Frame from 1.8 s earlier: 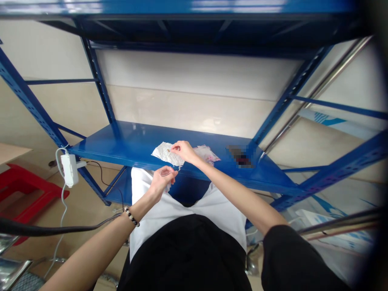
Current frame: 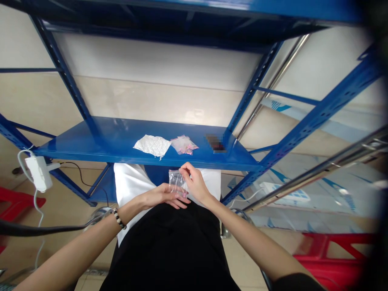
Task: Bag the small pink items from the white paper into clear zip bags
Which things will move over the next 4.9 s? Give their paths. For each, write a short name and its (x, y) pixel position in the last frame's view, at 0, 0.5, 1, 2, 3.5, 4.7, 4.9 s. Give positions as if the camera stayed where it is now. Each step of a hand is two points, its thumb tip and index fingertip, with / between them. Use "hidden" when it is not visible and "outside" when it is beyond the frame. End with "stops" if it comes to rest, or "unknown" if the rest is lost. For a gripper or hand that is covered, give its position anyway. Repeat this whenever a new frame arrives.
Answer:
small clear zip bag: (178, 183) (179, 178) (166, 168) (171, 187) (178, 184) (174, 184) (173, 185)
left hand: (181, 196)/(188, 195) (179, 189)/(183, 196) (171, 182)/(175, 187) (167, 173)/(169, 179) (173, 173)/(172, 176) (171, 172)/(170, 177) (170, 176)/(169, 180)
right hand: (181, 169)/(182, 174) (185, 167)/(185, 164) (177, 180)/(176, 184) (179, 175)/(180, 183) (176, 172)/(176, 178) (177, 172)/(176, 179) (177, 176)/(176, 182)

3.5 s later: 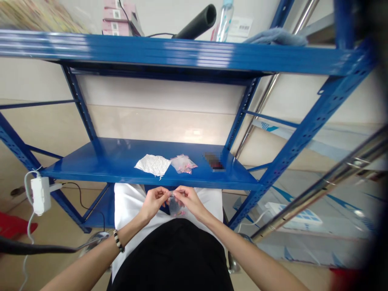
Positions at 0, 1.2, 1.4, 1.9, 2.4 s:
right hand: (174, 193)/(174, 198) (175, 193)/(174, 199) (175, 197)/(174, 202) (174, 195)/(174, 202) (173, 198)/(174, 206)

